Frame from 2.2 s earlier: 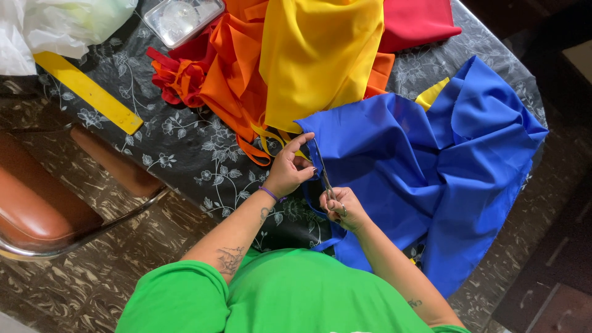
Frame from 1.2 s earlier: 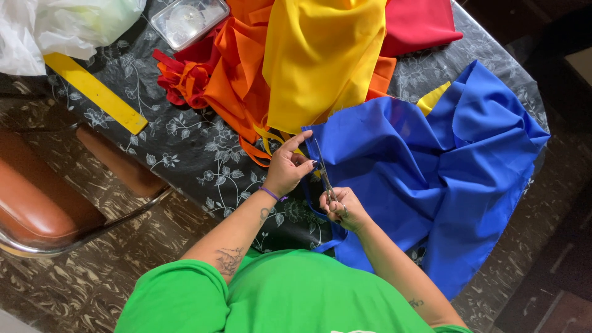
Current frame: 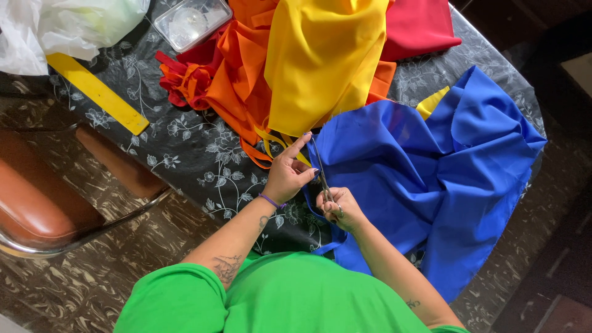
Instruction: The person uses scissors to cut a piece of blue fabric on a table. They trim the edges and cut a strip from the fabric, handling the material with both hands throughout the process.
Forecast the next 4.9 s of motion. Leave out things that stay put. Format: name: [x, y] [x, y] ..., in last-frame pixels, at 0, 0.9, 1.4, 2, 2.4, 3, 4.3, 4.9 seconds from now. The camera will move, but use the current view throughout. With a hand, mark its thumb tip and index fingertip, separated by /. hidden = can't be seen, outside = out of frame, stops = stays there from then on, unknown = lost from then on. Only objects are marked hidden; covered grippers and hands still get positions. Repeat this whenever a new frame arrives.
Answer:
metal scissors: [325, 183] [321, 181] [340, 186] [363, 193] [399, 219] [451, 254] [445, 241] [537, 331]
large blue fabric: [433, 176] [432, 178] [430, 181] [430, 181] [430, 181] [421, 182] [419, 186] [451, 223]
narrow blue fabric strip: [308, 194] [308, 196] [299, 178] [324, 200] [301, 170] [268, 129] stops
left hand: [314, 171]/[310, 136] [313, 174]/[308, 136] [287, 147]/[276, 104] [321, 206]/[335, 173] [294, 150]/[305, 147] [333, 250]/[360, 234] [362, 254]/[361, 245] [406, 232]/[407, 205]
right hand: [323, 205]/[319, 203] [311, 201]/[317, 201] [320, 217]/[336, 200] [331, 215]/[347, 210] [373, 231]/[390, 224] [431, 266]/[440, 266] [418, 239]/[427, 245] outside

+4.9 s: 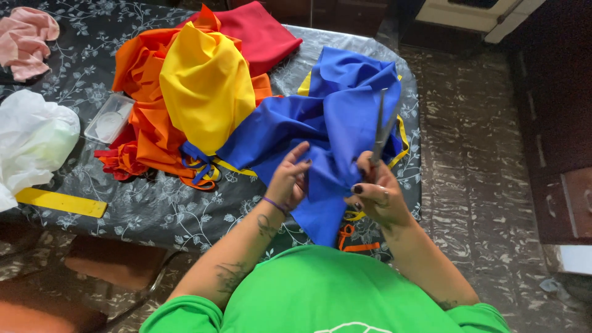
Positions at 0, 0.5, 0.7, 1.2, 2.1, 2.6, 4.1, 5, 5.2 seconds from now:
metal scissors: [377, 148] [357, 134] [349, 159] [286, 54] [292, 167] [313, 112] [330, 228] [307, 280] [300, 285]
large blue fabric: [328, 134] [314, 125] [302, 130] [226, 131] [256, 125] [263, 128] [279, 131] [283, 146] [284, 152]
left hand: [310, 161]/[305, 146] [268, 131]/[271, 113] [212, 124]/[216, 103] [46, 183]/[24, 173] [247, 215]/[257, 203] [234, 205]/[245, 188] [289, 233]/[298, 221] [299, 248]/[299, 237] [298, 249]/[299, 238]
right hand: [353, 189]/[365, 173] [342, 122]/[343, 133] [340, 144]/[339, 162] [263, 59]/[266, 52] [281, 167]/[277, 175] [286, 123]/[304, 108] [311, 220]/[327, 224] [296, 287]/[292, 293] [288, 297]/[285, 298]

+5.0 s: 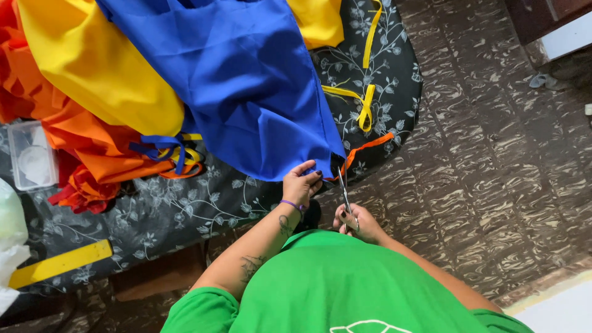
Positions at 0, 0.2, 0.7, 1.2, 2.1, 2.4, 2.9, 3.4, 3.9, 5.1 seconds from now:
metal scissors: [345, 196] [341, 204] [333, 204] [334, 203] [332, 195] [332, 191] [332, 188] [332, 182] [329, 171] [323, 158]
large blue fabric: [245, 79] [251, 84] [250, 87] [251, 88] [245, 84] [247, 85] [247, 84] [245, 82] [246, 84] [237, 69]
left hand: [321, 172]/[315, 163] [320, 174]/[315, 163] [322, 175]/[314, 164] [324, 178]/[316, 167] [325, 180]/[317, 168] [326, 182]/[319, 170] [326, 183]/[319, 171] [325, 185]/[318, 173] [326, 191]/[319, 176] [315, 193]/[314, 180]
right hand: [339, 208]/[336, 214] [337, 220]/[333, 221] [321, 214]/[325, 219] [323, 210]/[327, 217] [325, 204]/[327, 211] [323, 195]/[326, 204] [320, 196]/[327, 205] [323, 186]/[326, 198] [321, 176]/[324, 188] [314, 164]/[319, 177]

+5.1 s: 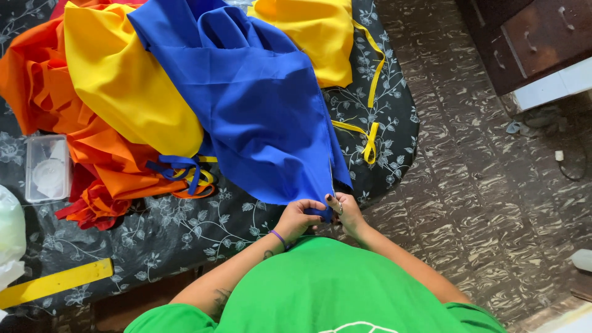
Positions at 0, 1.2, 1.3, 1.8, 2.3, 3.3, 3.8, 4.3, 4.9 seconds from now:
metal scissors: [333, 187] [330, 173] [329, 171] [329, 170] [329, 162] [326, 155] [323, 147] [321, 149] [317, 138]
large blue fabric: [261, 102] [257, 103] [255, 104] [255, 104] [252, 97] [250, 96] [248, 100] [246, 100] [244, 96]
left hand: [325, 220]/[324, 208] [319, 221]/[321, 207] [319, 221]/[321, 207] [318, 222]/[322, 208] [316, 221]/[319, 207] [312, 221]/[316, 210] [308, 225]/[312, 216] [305, 225]/[312, 215] [300, 233]/[304, 226]
right hand: [325, 192]/[328, 205] [324, 180]/[327, 193] [323, 177]/[327, 190] [320, 179]/[327, 190] [321, 167]/[326, 180] [318, 161]/[325, 175] [315, 151]/[320, 164] [313, 156]/[320, 167] [309, 143]/[314, 157]

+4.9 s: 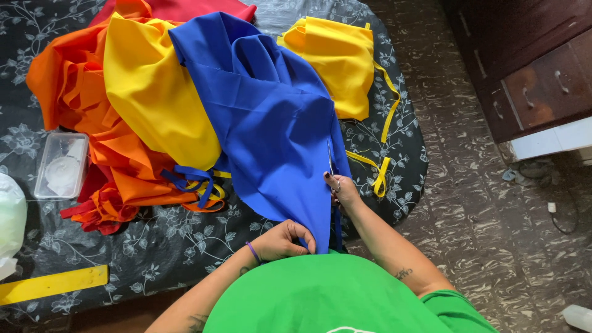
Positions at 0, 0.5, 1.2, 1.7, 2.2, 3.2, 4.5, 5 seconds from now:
metal scissors: [331, 166] [329, 171] [325, 177] [329, 179] [324, 177] [326, 179] [325, 179] [326, 169]
left hand: [310, 261]/[314, 253] [306, 257]/[310, 249] [303, 176]/[305, 164] [301, 171]/[302, 169] [303, 170]/[305, 169] [312, 172]/[317, 171] [311, 174]/[315, 174] [311, 176]/[315, 176]
right hand: [324, 171]/[326, 184] [319, 175]/[324, 187] [314, 190]/[317, 192] [324, 185]/[319, 197] [317, 185]/[315, 195] [318, 187]/[318, 199] [314, 187]/[318, 197] [317, 174]/[318, 188]

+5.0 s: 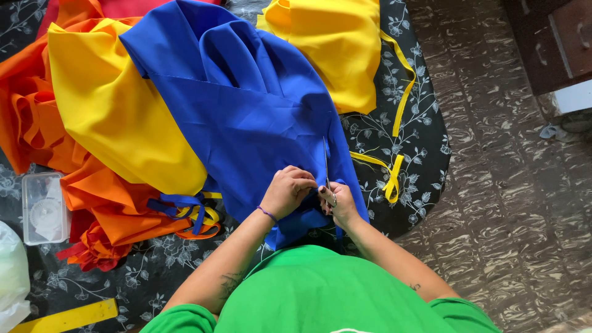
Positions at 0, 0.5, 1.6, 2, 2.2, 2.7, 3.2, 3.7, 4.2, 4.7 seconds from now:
metal scissors: [327, 176] [327, 178] [329, 164] [330, 160] [331, 159] [350, 162] [330, 155] [313, 127] [245, 227] [80, 311]
large blue fabric: [254, 117] [254, 117] [257, 117] [257, 117] [258, 117] [253, 118] [263, 111] [268, 95] [261, 86] [261, 86]
left hand: [311, 188]/[315, 188] [310, 191]/[314, 189] [312, 194]/[316, 193] [311, 197]/[316, 196] [311, 197]/[316, 197] [287, 191]/[293, 189] [282, 217]/[286, 200] [255, 146]/[237, 118] [245, 235]/[243, 228] [48, 315]/[39, 304]
right hand: [318, 183]/[320, 197] [315, 187]/[321, 197] [317, 176]/[324, 186] [318, 168]/[324, 179] [318, 167]/[325, 178] [330, 170]/[340, 177] [331, 184]/[335, 179] [307, 156]/[319, 145] [273, 250]/[263, 231] [118, 315]/[107, 311]

